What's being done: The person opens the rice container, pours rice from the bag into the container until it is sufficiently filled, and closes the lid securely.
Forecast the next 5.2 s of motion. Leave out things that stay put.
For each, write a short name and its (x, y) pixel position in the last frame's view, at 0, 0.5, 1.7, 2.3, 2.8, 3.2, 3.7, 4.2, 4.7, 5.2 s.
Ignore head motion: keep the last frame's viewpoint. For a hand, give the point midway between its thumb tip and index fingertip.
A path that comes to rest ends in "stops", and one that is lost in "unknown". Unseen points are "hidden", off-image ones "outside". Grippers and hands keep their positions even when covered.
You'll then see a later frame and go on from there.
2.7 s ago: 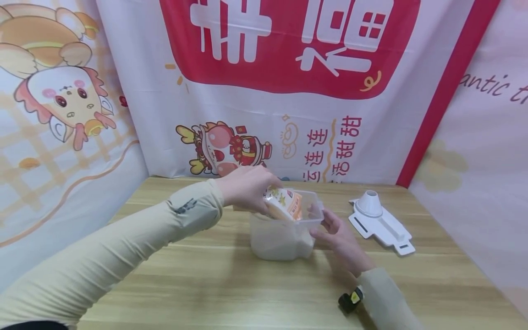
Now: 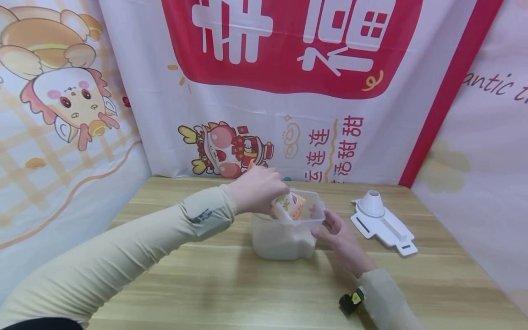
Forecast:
left hand: (275, 205) (276, 206) (272, 196) (278, 191) (278, 191) (271, 197) (274, 198) (273, 196) (280, 191) (277, 191)

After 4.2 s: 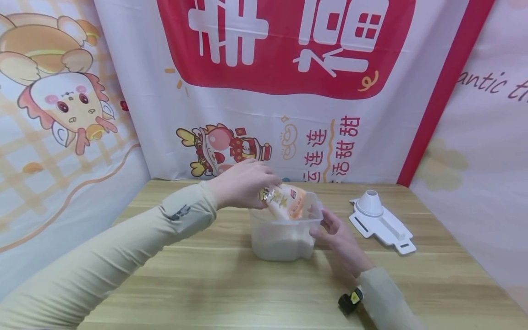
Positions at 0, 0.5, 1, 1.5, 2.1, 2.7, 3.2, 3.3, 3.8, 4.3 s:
orange and clear rice bag: (273, 195) (283, 195) (281, 194) (280, 196) (282, 196) (282, 197) (271, 194) (269, 194) (265, 194) (256, 189)
left hand: (271, 197) (277, 192) (274, 191) (272, 189) (272, 188) (272, 192) (267, 194) (265, 194) (263, 194) (256, 188)

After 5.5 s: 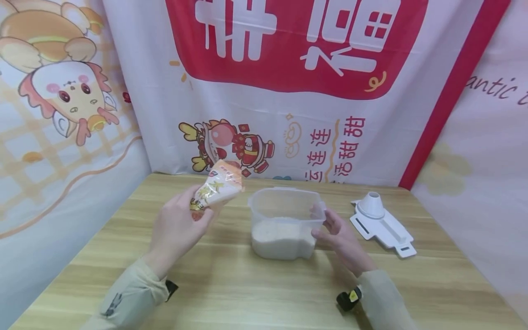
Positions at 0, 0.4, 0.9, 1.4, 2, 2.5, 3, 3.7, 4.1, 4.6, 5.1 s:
orange and clear rice bag: (209, 192) (194, 198) (179, 205) (163, 211) (156, 216) (155, 219) (158, 220) (157, 221) (158, 220) (160, 221) (163, 219)
left hand: (204, 197) (189, 202) (172, 204) (156, 211) (151, 216) (150, 218) (153, 220) (153, 221) (153, 221) (157, 221) (170, 211)

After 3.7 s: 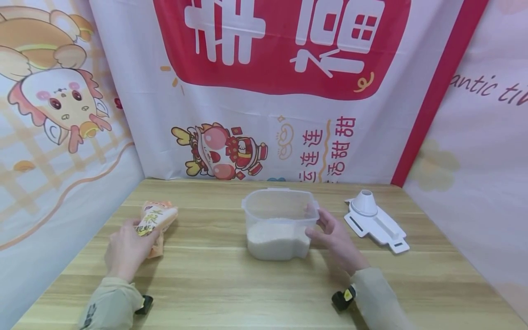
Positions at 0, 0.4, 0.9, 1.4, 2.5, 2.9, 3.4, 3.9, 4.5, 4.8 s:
left hand: (146, 225) (147, 225) (151, 226) (164, 215) (241, 211) (249, 210) (254, 212) stops
right hand: (304, 216) (304, 216) (304, 216) (303, 216) (304, 217) (304, 218) (305, 221) (348, 203) (378, 200) (378, 204)

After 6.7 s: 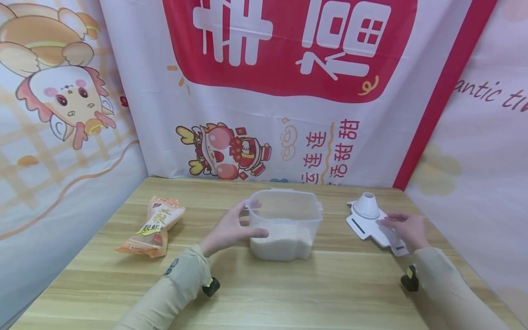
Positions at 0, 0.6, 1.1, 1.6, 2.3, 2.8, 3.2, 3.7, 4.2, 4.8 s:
white lid with cone cup: (377, 225) (377, 225) (376, 222) (373, 218) (366, 211) (356, 199) (346, 189) (330, 186) (315, 188) (297, 192)
right hand: (378, 217) (377, 221) (378, 217) (378, 213) (372, 204) (364, 193) (357, 186) (344, 179) (326, 178) (307, 181)

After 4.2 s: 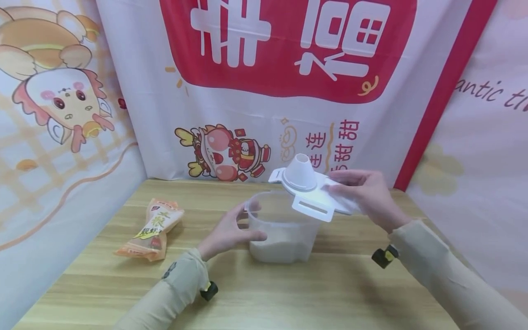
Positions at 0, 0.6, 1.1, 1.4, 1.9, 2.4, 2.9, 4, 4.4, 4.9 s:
white lid with cone cup: (313, 191) (295, 195) (284, 199) (281, 203) stops
right hand: (325, 180) (306, 183) (296, 187) (292, 191) (289, 195) stops

